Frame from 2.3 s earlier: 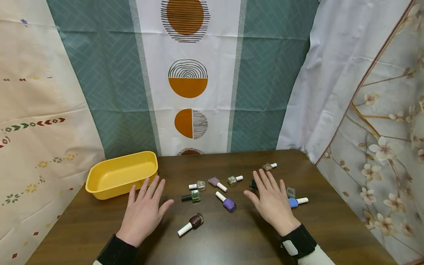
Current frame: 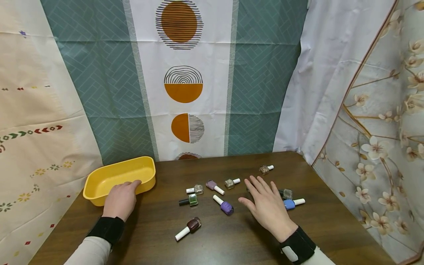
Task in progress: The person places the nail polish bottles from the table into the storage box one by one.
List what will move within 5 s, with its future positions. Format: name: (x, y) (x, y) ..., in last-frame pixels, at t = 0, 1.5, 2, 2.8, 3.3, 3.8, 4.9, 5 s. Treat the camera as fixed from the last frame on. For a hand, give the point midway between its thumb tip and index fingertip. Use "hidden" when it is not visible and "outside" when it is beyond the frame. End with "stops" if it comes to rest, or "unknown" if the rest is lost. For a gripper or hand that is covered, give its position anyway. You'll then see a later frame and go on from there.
yellow plastic storage box: (120, 180) (153, 174) (164, 172) (177, 171) (183, 170) (186, 169) (194, 168) (195, 168)
left hand: (134, 189) (166, 184) (176, 183) (190, 183) (195, 182) (198, 183) (187, 182) (186, 181)
right hand: (240, 190) (230, 187) (220, 185) (210, 179) (204, 179) (204, 182) (214, 179) (215, 178)

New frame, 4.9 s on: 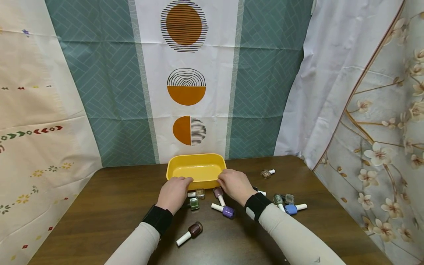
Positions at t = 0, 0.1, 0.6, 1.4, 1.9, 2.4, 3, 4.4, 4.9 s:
right hand: (216, 182) (217, 182) (220, 182) (220, 179) (238, 183) (259, 192) (277, 201) (287, 210) (287, 211)

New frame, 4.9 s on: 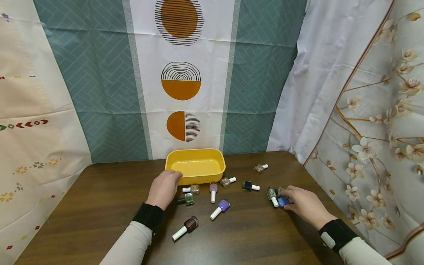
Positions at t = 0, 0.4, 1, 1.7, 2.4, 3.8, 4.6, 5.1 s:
blue nail polish bottle with white cap: (285, 201) (284, 201) (284, 201) (282, 198) (260, 182) (213, 167) (203, 167) (203, 168)
right hand: (280, 204) (280, 205) (279, 205) (279, 201) (258, 184) (211, 170) (202, 169) (203, 171)

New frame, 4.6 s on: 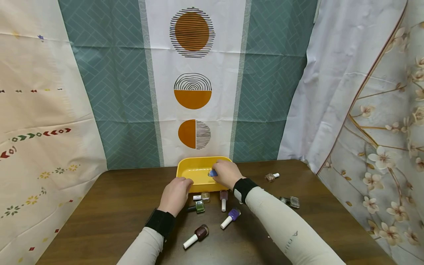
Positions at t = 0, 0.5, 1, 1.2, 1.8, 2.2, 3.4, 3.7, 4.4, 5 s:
right hand: (212, 176) (213, 178) (212, 181) (212, 181) (213, 181) (212, 181) (228, 171) (239, 172) (255, 172) (264, 172)

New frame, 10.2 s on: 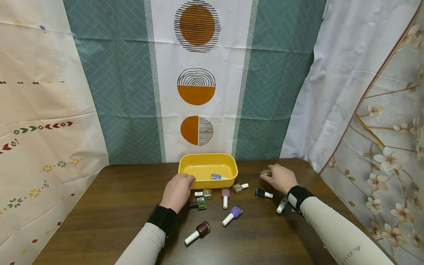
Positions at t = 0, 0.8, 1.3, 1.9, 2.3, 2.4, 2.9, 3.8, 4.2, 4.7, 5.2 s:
gold glitter nail polish bottle: (266, 173) (249, 171) (244, 170) (235, 169) (229, 169) (228, 169) (224, 169) stops
right hand: (263, 173) (246, 170) (241, 169) unknown

